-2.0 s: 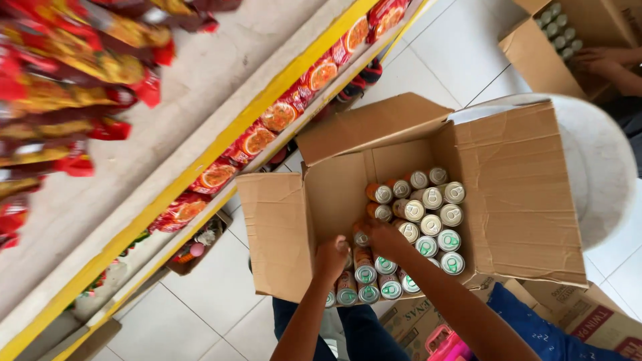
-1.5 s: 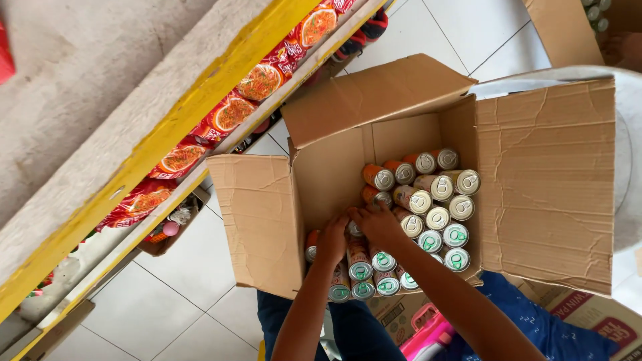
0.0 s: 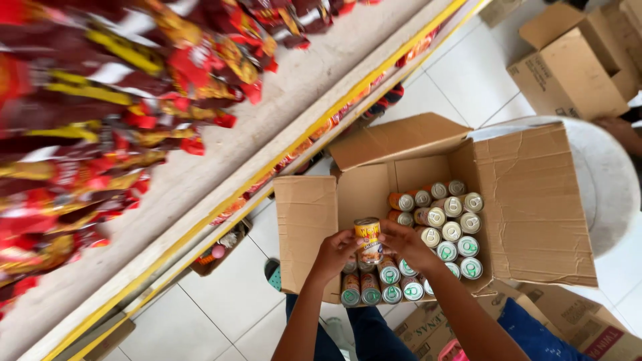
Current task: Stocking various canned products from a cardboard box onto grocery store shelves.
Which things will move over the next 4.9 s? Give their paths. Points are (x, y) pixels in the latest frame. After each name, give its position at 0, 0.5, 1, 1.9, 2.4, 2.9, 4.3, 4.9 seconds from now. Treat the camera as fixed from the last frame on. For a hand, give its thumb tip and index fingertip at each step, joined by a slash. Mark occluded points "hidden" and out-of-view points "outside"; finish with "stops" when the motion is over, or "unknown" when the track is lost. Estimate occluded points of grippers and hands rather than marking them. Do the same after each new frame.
yellow Wow Ulam can: (368, 239) (363, 267) outside hidden hidden hidden hidden hidden
left hand: (361, 241)/(362, 237) (351, 271)/(352, 262) outside unknown
right hand: (380, 236)/(371, 228) (380, 259)/(371, 239) outside/(292, 303) unknown

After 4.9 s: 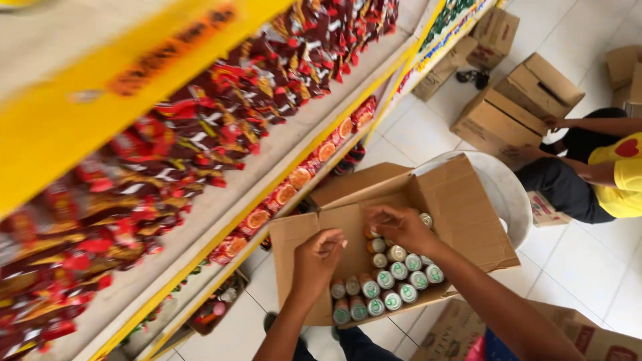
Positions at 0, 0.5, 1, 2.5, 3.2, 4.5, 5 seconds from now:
yellow Wow Ulam can: (372, 231) (372, 231) (369, 228) (348, 229) (302, 236) hidden hidden
left hand: (344, 244)/(342, 233) (364, 239)/(361, 234) (368, 238)/(365, 227) (343, 229)/(337, 219) (288, 247)/(272, 211) unknown
right hand: (374, 230)/(366, 214) (380, 228)/(376, 215) (375, 228)/(370, 221) (356, 225)/(349, 220) (320, 225)/(308, 198) unknown

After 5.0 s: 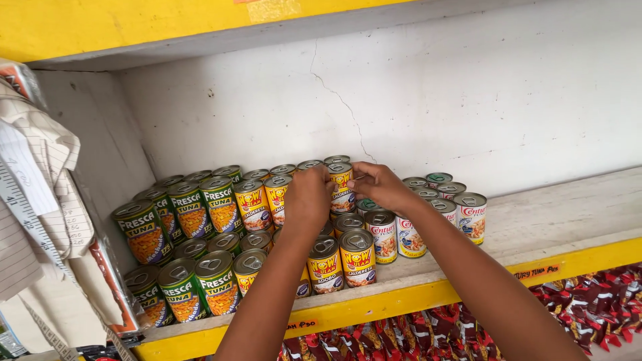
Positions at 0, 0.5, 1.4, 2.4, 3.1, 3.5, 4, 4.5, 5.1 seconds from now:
left hand: (335, 186)/(326, 183) (335, 186)/(325, 168) (340, 185)/(334, 177) outside outside outside outside outside outside
right hand: (349, 183)/(347, 169) (347, 182)/(345, 167) (355, 185)/(350, 167) outside outside outside outside outside outside

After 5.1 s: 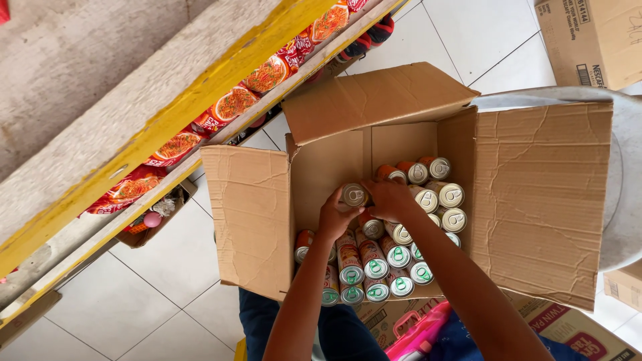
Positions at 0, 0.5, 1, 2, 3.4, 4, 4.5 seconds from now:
yellow Wow Ulam can: (352, 197) (349, 188) (349, 195) (332, 198) (342, 204) (347, 306) hidden
left hand: (364, 209)/(350, 185) (356, 199)/(344, 177) (362, 205)/(348, 184) (342, 208)/(325, 189) (342, 210)/(333, 194) (334, 304)/(332, 270) unknown
right hand: (370, 213)/(364, 181) (358, 207)/(354, 178) (375, 216)/(367, 182) (346, 206)/(337, 173) (352, 217)/(347, 190) (362, 298)/(354, 254) unknown

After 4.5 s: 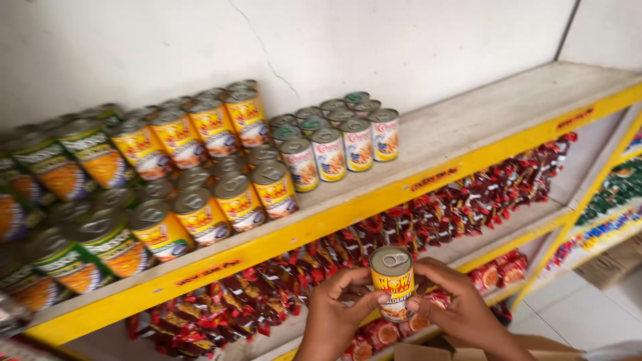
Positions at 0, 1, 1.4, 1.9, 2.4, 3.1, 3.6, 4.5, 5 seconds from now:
yellow Wow Ulam can: (393, 284) (112, 170) (117, 176) (123, 173) (129, 165) stops
left hand: (385, 296)/(377, 276) (95, 178)/(88, 165) (104, 183)/(99, 173) (102, 183)/(97, 172) (198, 276)/(186, 238) outside outside outside outside
right hand: (408, 303)/(404, 272) (128, 182)/(125, 162) (130, 188)/(130, 171) (142, 183)/(150, 170) (304, 256)/(298, 219) outside outside outside outside

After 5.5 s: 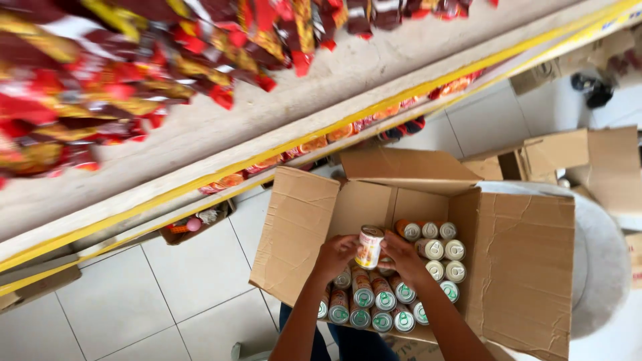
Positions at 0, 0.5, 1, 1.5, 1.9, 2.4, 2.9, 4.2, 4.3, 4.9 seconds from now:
white Century Tuna can: (369, 248) (373, 268) outside hidden hidden hidden hidden hidden hidden hidden
left hand: (361, 249)/(359, 237) (358, 268)/(354, 253) outside unknown
right hand: (383, 244)/(377, 236) (378, 279)/(375, 246) outside/(200, 356) unknown

